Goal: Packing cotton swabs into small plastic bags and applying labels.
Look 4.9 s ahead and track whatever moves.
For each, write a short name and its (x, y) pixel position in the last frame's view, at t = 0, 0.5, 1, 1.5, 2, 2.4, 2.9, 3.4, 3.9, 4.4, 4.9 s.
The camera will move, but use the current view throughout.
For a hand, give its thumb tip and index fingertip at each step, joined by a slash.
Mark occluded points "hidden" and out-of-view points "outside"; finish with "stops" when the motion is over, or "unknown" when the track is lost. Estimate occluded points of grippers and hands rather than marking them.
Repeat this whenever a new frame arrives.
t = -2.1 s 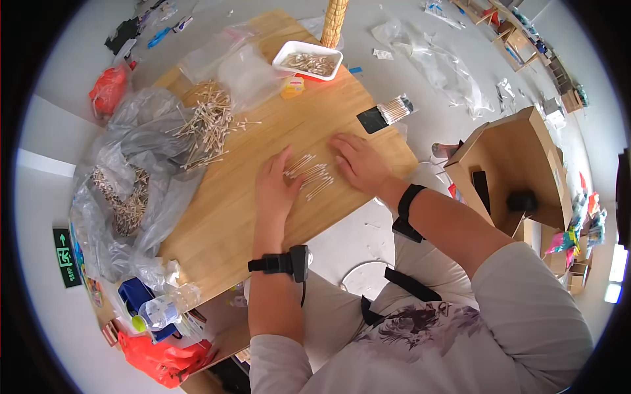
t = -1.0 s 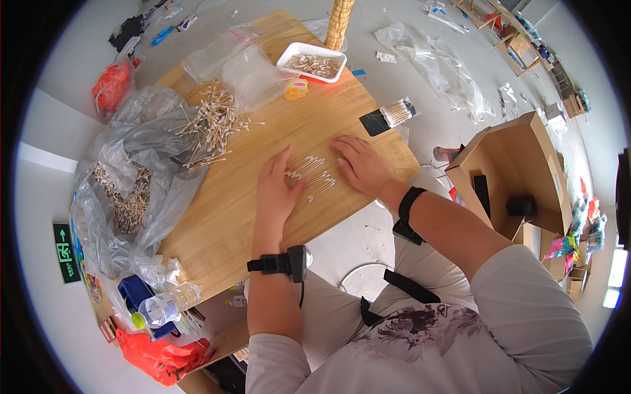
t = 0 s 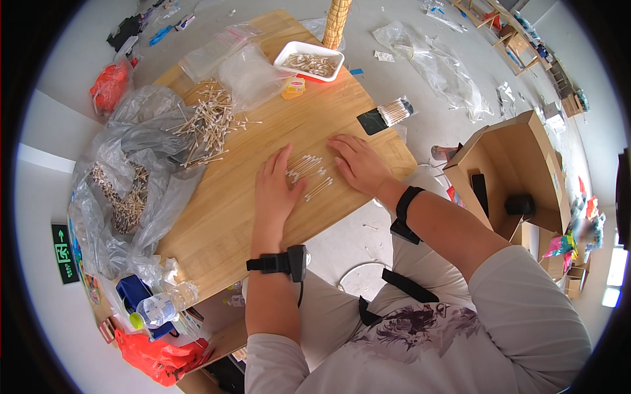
single cotton swab: (319, 190) (319, 190) (319, 190) (319, 190) (301, 201) (238, 166) (232, 167) stops
left hand: (303, 181)/(290, 146) (308, 177)/(291, 142) (307, 191)/(291, 144) (301, 184)/(288, 145) (289, 204)/(284, 200) (238, 182)/(235, 181) (330, 181)/(297, 157) (317, 177)/(288, 152) (318, 166)/(288, 145) (318, 158)/(287, 136) (325, 182)/(296, 153)

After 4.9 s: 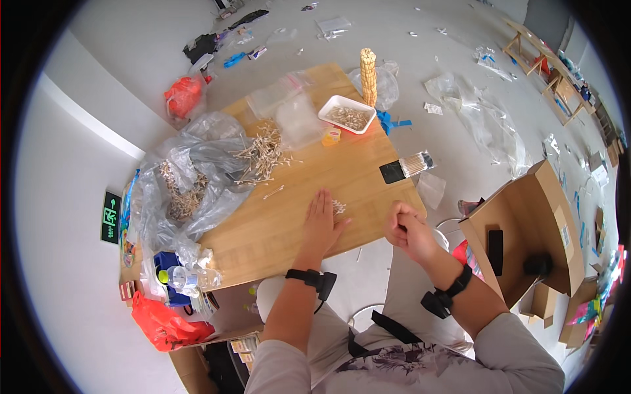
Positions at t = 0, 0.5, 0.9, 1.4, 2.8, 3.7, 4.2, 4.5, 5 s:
bunch of cotton swabs: (336, 207) (332, 210) (329, 210) (332, 209) (329, 212) (326, 212) (328, 213) (322, 217) (328, 213)
left hand: (347, 220)/(327, 192) (328, 225)/(324, 215) (329, 225)/(326, 220) (349, 227)/(329, 202) (326, 213)/(305, 189) (293, 212)/(304, 191) (302, 214)/(307, 192) (283, 217)/(295, 197) (286, 216)/(294, 196)
right hand: (395, 219)/(398, 227) (384, 223)/(382, 226) unknown

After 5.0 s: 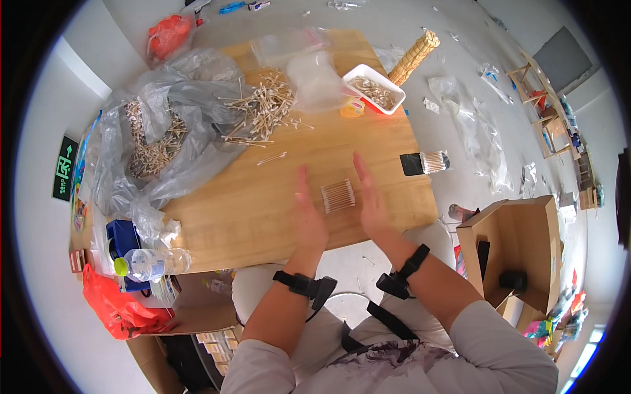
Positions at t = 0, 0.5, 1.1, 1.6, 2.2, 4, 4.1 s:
bunch of cotton swabs: (338, 196) (337, 196) (341, 191) (340, 189) (337, 194) (404, 167) (405, 166)
small clear zip bag of swabs: (435, 162) (435, 162) (435, 162) (435, 162) (435, 162) (421, 163) (421, 162)
left hand: (291, 193)/(297, 167) (318, 190)/(318, 163) (352, 209)/(335, 174) (346, 207)/(333, 175) (343, 214)/(333, 180) (402, 147)/(397, 136) (405, 148)/(399, 136)
right hand: (354, 186)/(355, 158) (368, 175)/(355, 159) (347, 236)/(350, 206) (338, 237)/(341, 206) (356, 223)/(355, 200) (435, 151)/(429, 146) (435, 151)/(429, 146)

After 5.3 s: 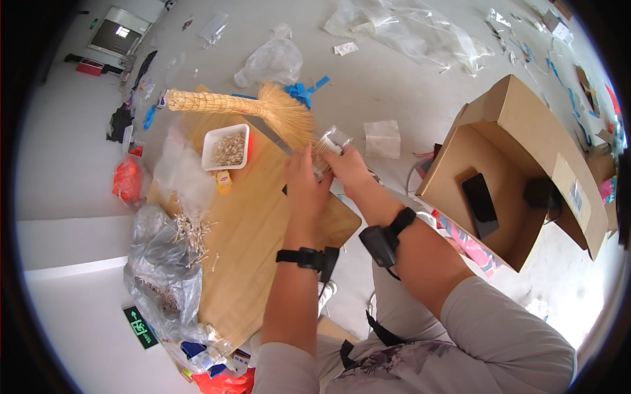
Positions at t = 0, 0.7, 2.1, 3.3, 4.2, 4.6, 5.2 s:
bunch of cotton swabs: (321, 158) (257, 278) outside outside hidden hidden hidden
small clear zip bag of swabs: (329, 148) (278, 263) outside outside outside stops
left hand: (332, 173)/(309, 145) (271, 299)/(243, 261) outside outside outside outside outside
right hand: (321, 152)/(326, 146) (289, 276)/(272, 245) outside outside outside outside outside

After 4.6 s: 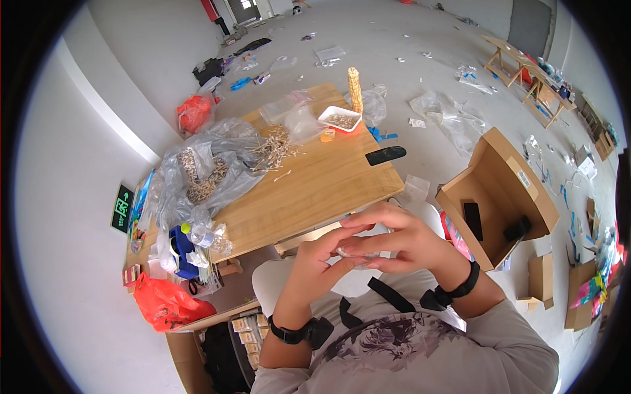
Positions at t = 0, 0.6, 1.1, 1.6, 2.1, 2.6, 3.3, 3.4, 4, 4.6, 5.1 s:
small clear zip bag of swabs: (357, 254) (363, 245) (368, 237) (369, 213) (372, 214) (368, 211) (358, 209) (354, 212) (345, 208) (339, 201) (343, 206)
left hand: (359, 258)/(360, 226) (360, 251)/(364, 229) (361, 246)/(367, 233) (347, 232)/(346, 215) (346, 233)/(348, 226) (352, 235)/(348, 234) (343, 224)/(342, 216) (342, 222)/(341, 211) (336, 214)/(333, 204) (336, 205)/(334, 196) (340, 207)/(338, 202)
right hand: (368, 266)/(351, 253) (369, 248)/(359, 238) (369, 239)/(357, 223) (379, 203)/(376, 192) (377, 201)/(378, 187) (372, 205)/(372, 173) (359, 216)/(355, 201) (359, 219)/(354, 205) (351, 209)/(349, 200) (348, 198)/(346, 195) (348, 201)/(348, 201)

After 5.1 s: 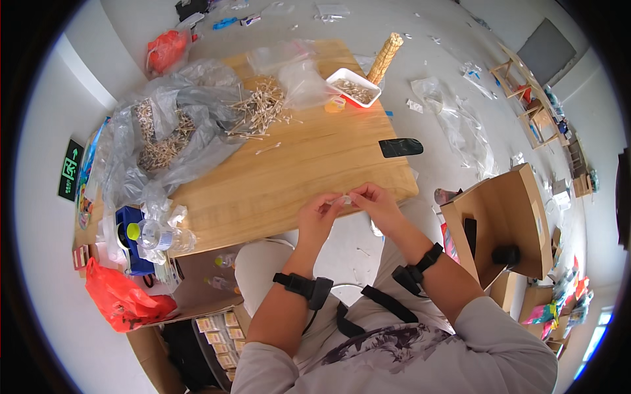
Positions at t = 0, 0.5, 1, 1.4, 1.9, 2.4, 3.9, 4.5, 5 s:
left hand: (340, 202)/(338, 195) (340, 195)/(341, 198) (330, 191)/(341, 193) (342, 199)/(339, 192) (343, 198)/(341, 190) (339, 198)/(335, 187) (338, 196)/(337, 194) (334, 194)/(334, 193) (323, 188)/(327, 189)

